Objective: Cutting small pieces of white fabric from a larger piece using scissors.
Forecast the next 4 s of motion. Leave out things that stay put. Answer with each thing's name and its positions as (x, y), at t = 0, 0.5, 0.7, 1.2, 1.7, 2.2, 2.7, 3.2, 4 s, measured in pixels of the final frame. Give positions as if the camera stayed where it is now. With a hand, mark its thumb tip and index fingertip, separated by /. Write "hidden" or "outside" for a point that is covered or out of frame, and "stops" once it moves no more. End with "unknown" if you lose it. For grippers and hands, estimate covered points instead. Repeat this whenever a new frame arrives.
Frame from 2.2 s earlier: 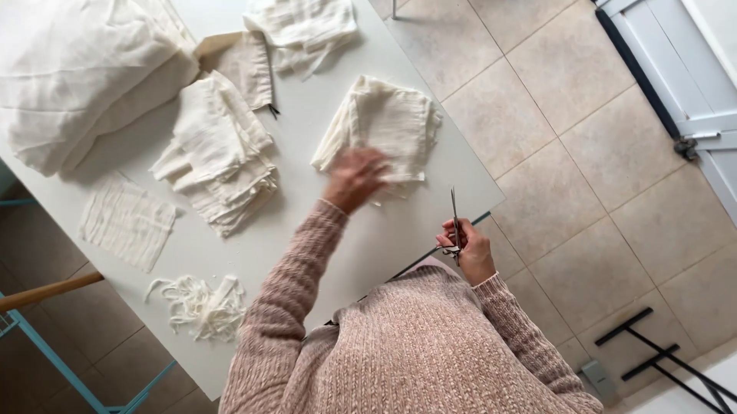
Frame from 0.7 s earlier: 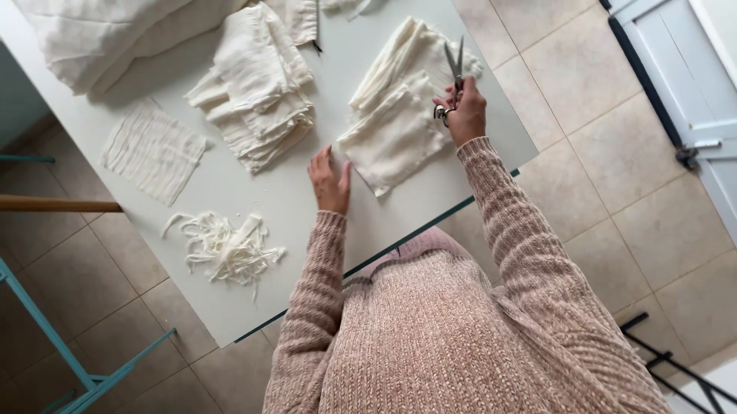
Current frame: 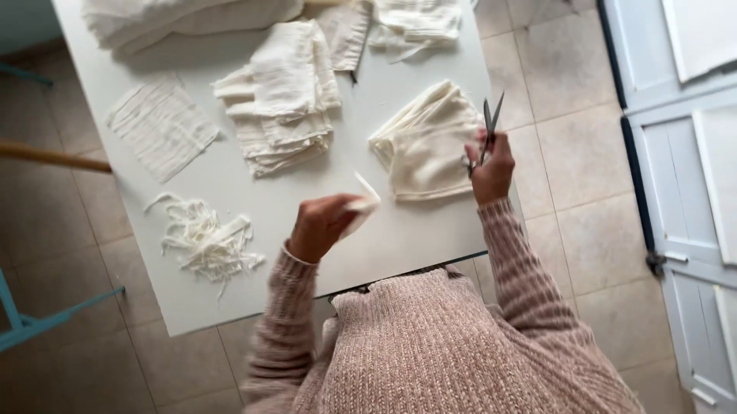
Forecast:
metal scissors: (485, 140) (403, 232) (399, 227) (379, 259) (378, 286) (368, 285) (365, 284) (364, 284) (355, 277)
white fabric square: (362, 207) (362, 227) (362, 231) (354, 225) (347, 219) stops
left hand: (361, 206)/(361, 198) (357, 181)/(357, 177) (357, 250)/(362, 243) (310, 256)/(307, 237) (336, 280)/(338, 270) (336, 273)/(340, 272) (342, 275)/(344, 274) stops
right hand: (463, 139)/(480, 132) (394, 242)/(397, 232) (391, 240)/(393, 232) (375, 271)/(371, 262) (374, 304)/(377, 299) (363, 308)/(374, 308) (362, 306)/(375, 306) (361, 304)/(374, 305) (351, 295)/(365, 296)

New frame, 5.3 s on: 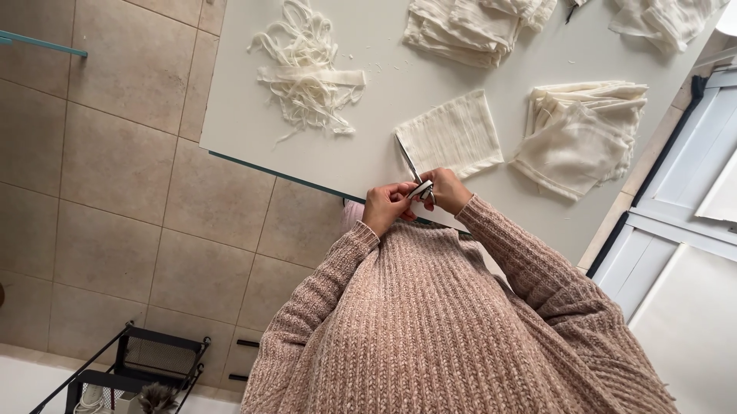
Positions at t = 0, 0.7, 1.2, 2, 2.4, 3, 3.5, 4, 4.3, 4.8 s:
metal scissors: (415, 175) (415, 161) (427, 175) (427, 223) (411, 200) (409, 204) (410, 201) (410, 196) (411, 193) (412, 187)
left hand: (408, 198)/(411, 196) (410, 191)/(409, 189) (380, 141)/(384, 136) (382, 163)/(386, 154) (406, 166)/(404, 168) (405, 169)/(402, 173) stops
right hand: (416, 203)/(415, 200) (408, 178)/(417, 181) (418, 177)/(426, 164) (409, 238)/(411, 243) (394, 208)/(396, 222) (392, 213)/(399, 227) (394, 211)/(401, 226) (393, 208)/(401, 222) (395, 203)/(402, 218) (397, 197)/(403, 213)

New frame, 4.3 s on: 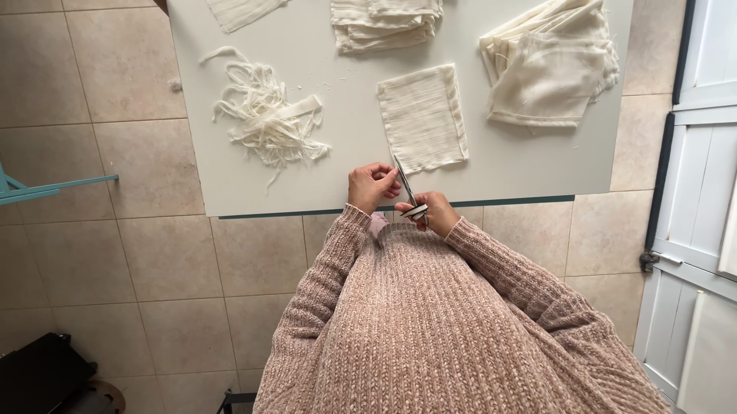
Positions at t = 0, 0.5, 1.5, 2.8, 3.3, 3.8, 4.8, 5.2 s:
metal scissors: (409, 192) (407, 186) (404, 175) (399, 160) (397, 159) (396, 158) (391, 146) (387, 139)
left hand: (393, 172)/(395, 173) (394, 175)/(396, 175) (396, 179)/(396, 178) (385, 175)/(388, 175) (377, 137)/(375, 133) stops
right hand: (398, 207)/(410, 218) (397, 201)/(409, 213) (396, 192)/(407, 201) (394, 176)/(403, 183) (388, 176)/(401, 184) (387, 176)/(401, 186) (386, 162)/(394, 169) (383, 155)/(389, 161)

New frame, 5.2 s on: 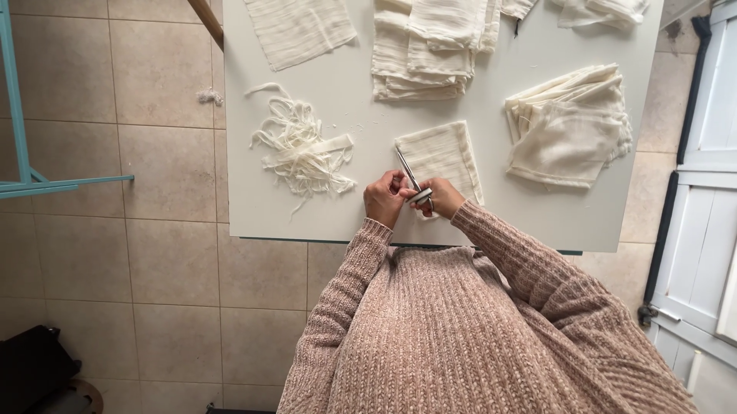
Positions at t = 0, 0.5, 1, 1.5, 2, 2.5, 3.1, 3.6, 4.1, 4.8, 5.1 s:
metal scissors: (412, 181) (409, 171) (410, 167) (410, 171) (410, 170) (440, 172) (483, 171) (525, 196) (507, 191) (526, 202) (550, 212)
white fabric square: (440, 164) (439, 160) (438, 159) (442, 162) (442, 162) (435, 163) (435, 163) (424, 168) (337, 137) (376, 57) (425, 72)
left hand: (404, 179)/(403, 177) (404, 185)/(403, 177) (405, 185)/(402, 177) (396, 143)/(394, 143) (396, 145)/(396, 145) (377, 159)/(375, 150) (375, 159)/(362, 129) (423, 137)/(414, 127) (342, 128)/(336, 120) (413, 5)/(420, 1) outside
right hand: (406, 195)/(411, 201) (402, 185)/(408, 190) (404, 179)/(409, 185) (401, 182)/(409, 192) (400, 182)/(409, 191) (422, 169)/(427, 172) (462, 173)/(464, 170) (504, 199)/(508, 194) (491, 203)/(492, 196) (509, 213)/(522, 197) (533, 223)/(546, 206)

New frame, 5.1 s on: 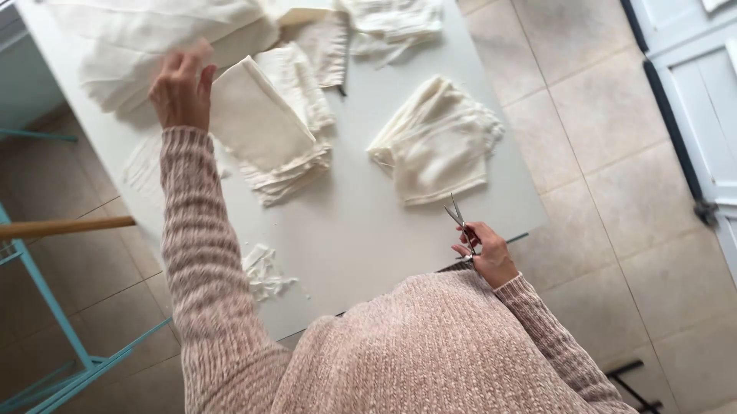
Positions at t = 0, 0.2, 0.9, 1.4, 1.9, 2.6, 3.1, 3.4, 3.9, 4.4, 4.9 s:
metal scissors: (464, 231) (476, 226) (474, 224) (396, 233) (408, 297) (388, 297) (390, 293) (386, 289) (385, 285) (385, 277) (381, 270)
white fabric square: (441, 163) (441, 163) (399, 175) (380, 221) stops
left hand: (218, 62)/(215, 55) (351, 104)/(347, 98) (364, 186)/(356, 184) (370, 267)/(366, 258) (372, 269)/(375, 268) (373, 275)/(375, 273) (373, 276)/(376, 274) (373, 277)/(376, 275) (373, 278)/(375, 276) stops
right hand: (454, 248)/(458, 228) (464, 240)/(471, 224) (457, 228)/(465, 216) (395, 244)/(395, 231) (404, 318)/(408, 313) (382, 314)/(393, 318) (386, 312)/(397, 317) (381, 309)/(394, 315) (383, 306)/(393, 310) (390, 300)/(393, 301) (395, 294)/(390, 293)

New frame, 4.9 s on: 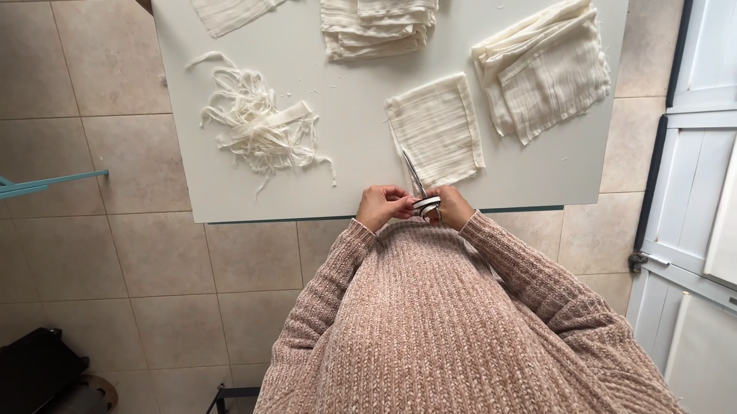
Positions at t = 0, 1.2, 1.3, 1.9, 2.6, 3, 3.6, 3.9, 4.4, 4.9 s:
metal scissors: (419, 186) (406, 158) (407, 157) (402, 149) (399, 139) (399, 134) (441, 129) (443, 134) (457, 153) (433, 206)
white fabric square: (435, 131) (434, 128) (435, 128) (435, 128) (436, 128) (438, 129) (428, 129) (439, 124) (425, 120) (414, 117)
left hand: (410, 198)/(409, 197) (409, 202)/(407, 201) (409, 202)/(407, 201) (408, 207)/(409, 203) (410, 210)/(409, 207) (411, 210)/(410, 207) (313, 145)/(290, 130) (392, 161)/(377, 125) (371, 153)/(384, 139) (386, 184)/(385, 163)
right hand: (426, 216)/(421, 213) (410, 188)/(404, 184) (414, 189)/(404, 183) (406, 177)/(397, 169) (393, 159)/(395, 162) (391, 149)/(396, 156) (433, 126)/(433, 117) (430, 149)/(441, 122) (444, 158)/(446, 149) (426, 224)/(431, 221)

